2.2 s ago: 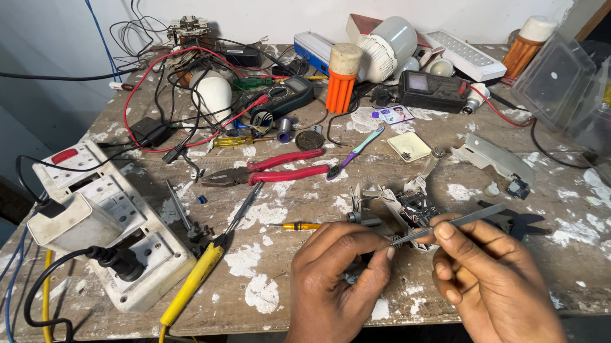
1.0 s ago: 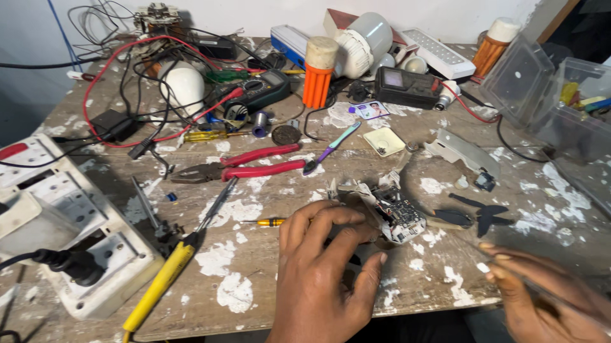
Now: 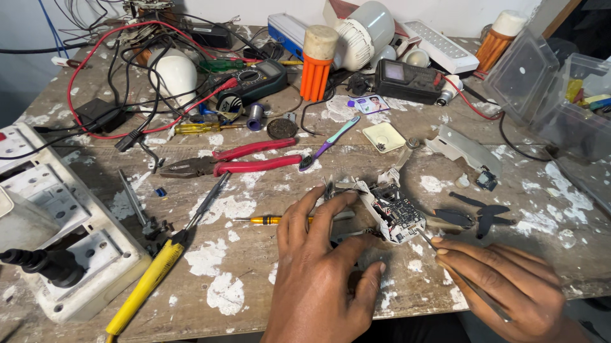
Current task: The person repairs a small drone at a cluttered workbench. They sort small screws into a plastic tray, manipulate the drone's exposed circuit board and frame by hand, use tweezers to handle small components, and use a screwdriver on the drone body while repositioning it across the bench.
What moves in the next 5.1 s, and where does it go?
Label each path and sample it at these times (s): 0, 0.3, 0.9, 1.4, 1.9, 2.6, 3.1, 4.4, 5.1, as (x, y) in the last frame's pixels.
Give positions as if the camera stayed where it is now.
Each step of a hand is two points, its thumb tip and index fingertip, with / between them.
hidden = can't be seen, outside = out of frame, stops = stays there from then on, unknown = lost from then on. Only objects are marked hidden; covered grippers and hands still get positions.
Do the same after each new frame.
metal tweezers: (465, 279) (462, 279) (472, 270) (469, 273) (470, 271) (473, 265) hidden (242, 189) (263, 204)
small orange precision screwdriver: (270, 220) (270, 220) (270, 220) (270, 220) (270, 220) (270, 220) (270, 220) (276, 216) (376, 188)
left hand: (376, 274)/(375, 248) (375, 275)/(374, 247) (375, 274)/(376, 247) (376, 274)/(377, 247) (375, 275)/(377, 248) (375, 270)/(375, 242) (289, 220)/(275, 192) (223, 219)/(216, 213) (245, 224)/(231, 209)
right hand: (452, 275)/(446, 250) (447, 276)/(444, 251) (447, 259)/(450, 242) (445, 261)/(447, 246) (446, 262)/(448, 247) (449, 257)/(452, 240) (420, 228)/(415, 205) (299, 225)/(300, 220) (379, 201)/(384, 187)

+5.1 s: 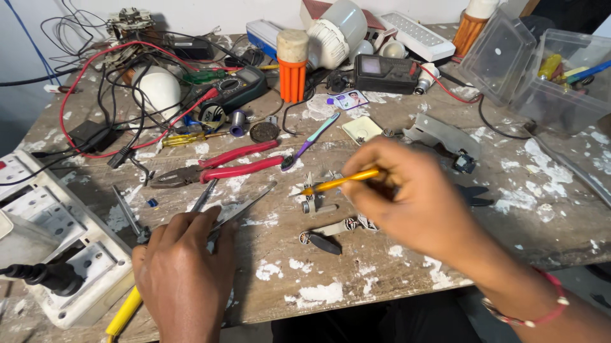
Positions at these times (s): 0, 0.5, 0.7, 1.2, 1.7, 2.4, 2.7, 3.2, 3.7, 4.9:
small orange precision screwdriver: (339, 182) (446, 184) (438, 192) (431, 190) (432, 192) (427, 191) (422, 192) (441, 202) (434, 202) (436, 198)
left hand: (226, 226)/(213, 214) (344, 239)/(306, 205) (351, 247)/(331, 218) (344, 247)/(324, 225) (343, 249)/(325, 226) (344, 248)/(325, 225) (345, 249)/(328, 221) stops
right hand: (342, 194)/(346, 181) (456, 188)/(447, 174) (444, 197)/(438, 182) (435, 191)/(432, 176) (435, 195)/(431, 179) (426, 195)/(427, 179) (420, 200)/(425, 183) (430, 201)/(450, 195) (422, 205)/(441, 197) (431, 204)/(442, 186)

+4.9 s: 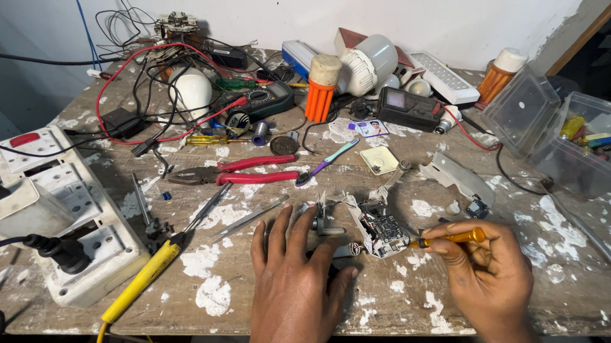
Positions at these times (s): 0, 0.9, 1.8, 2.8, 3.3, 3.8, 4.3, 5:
small orange precision screwdriver: (447, 239) (431, 227) (433, 227) (425, 224) (423, 226) (421, 222) (429, 226) (423, 230)
left hand: (352, 274)/(338, 243) (352, 275)/(336, 243) (351, 275)/(335, 245) (351, 274)/(339, 240) (283, 239)/(264, 209) (267, 234)/(248, 210) (276, 236)/(257, 211) (271, 240)/(253, 214)
right hand: (442, 244)/(455, 228) (424, 237)/(442, 194) (430, 234)/(447, 191) (430, 229)/(430, 186) (419, 231)/(420, 192) (419, 228)/(412, 192) (435, 228)/(427, 189) (425, 234)/(418, 198)

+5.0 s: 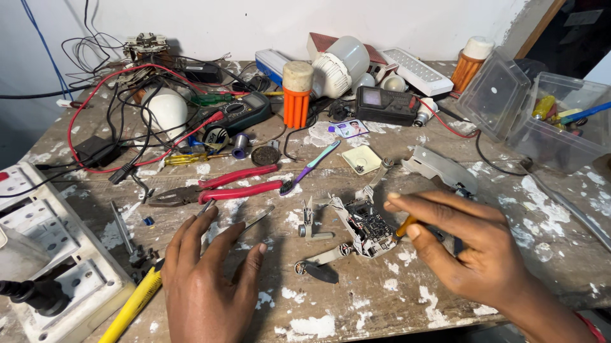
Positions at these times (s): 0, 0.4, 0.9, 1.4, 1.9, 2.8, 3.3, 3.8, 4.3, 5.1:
small orange precision screwdriver: (406, 224) (404, 221) (400, 221) (405, 213) (407, 216) (406, 213) (406, 218) (409, 217) (406, 213) (422, 213)
right hand: (408, 228)/(396, 194) (407, 227)/(397, 194) (403, 222)/(397, 192) (395, 218)/(400, 182) (410, 223)/(400, 185) (403, 225)/(416, 203) (400, 228)/(426, 219) (417, 225)/(423, 210) (410, 223)/(423, 206) (432, 224)/(447, 204)

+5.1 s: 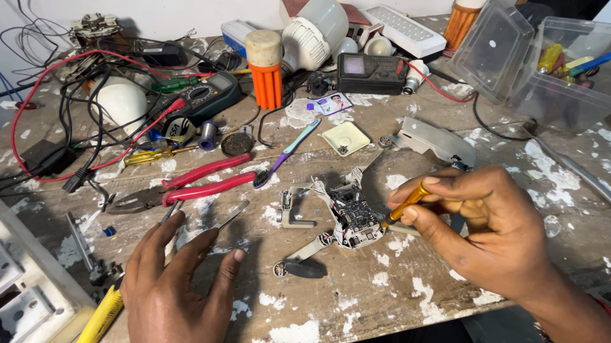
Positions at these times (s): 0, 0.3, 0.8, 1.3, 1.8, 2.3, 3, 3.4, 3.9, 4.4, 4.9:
small orange precision screwdriver: (405, 205) (399, 205) (396, 208) (395, 205) (390, 199) (399, 201) (385, 212) (392, 209) (390, 210) (400, 206) (410, 207)
right hand: (417, 216)/(433, 192) (412, 216)/(422, 191) (406, 221)/(418, 197) (400, 216)/(423, 197) (388, 217)/(406, 195) (398, 218)/(429, 199) (381, 231)/(408, 220) (386, 216)/(419, 205) (387, 214)/(415, 206) (397, 213)/(436, 203) (422, 216)/(446, 202)

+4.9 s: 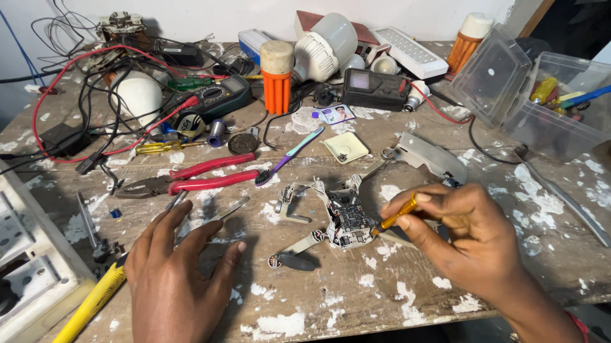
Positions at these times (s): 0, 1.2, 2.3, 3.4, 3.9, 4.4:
small orange precision screwdriver: (397, 214) (381, 227) (378, 226) (414, 222) (407, 199) (295, 244)
small grey drone with exposed circuit board: (348, 217) (343, 223) (345, 230) (343, 218) stops
left hand: (239, 251)/(217, 226) (232, 257)/(207, 232) (233, 265)/(204, 239) (236, 261)/(209, 236) (232, 256)/(206, 231) (218, 251)/(190, 224)
right hand: (407, 224)/(429, 212) (370, 238)/(408, 227) (374, 234)/(396, 221) (423, 220)/(460, 198) (424, 193)/(440, 161) (331, 243)/(344, 244)

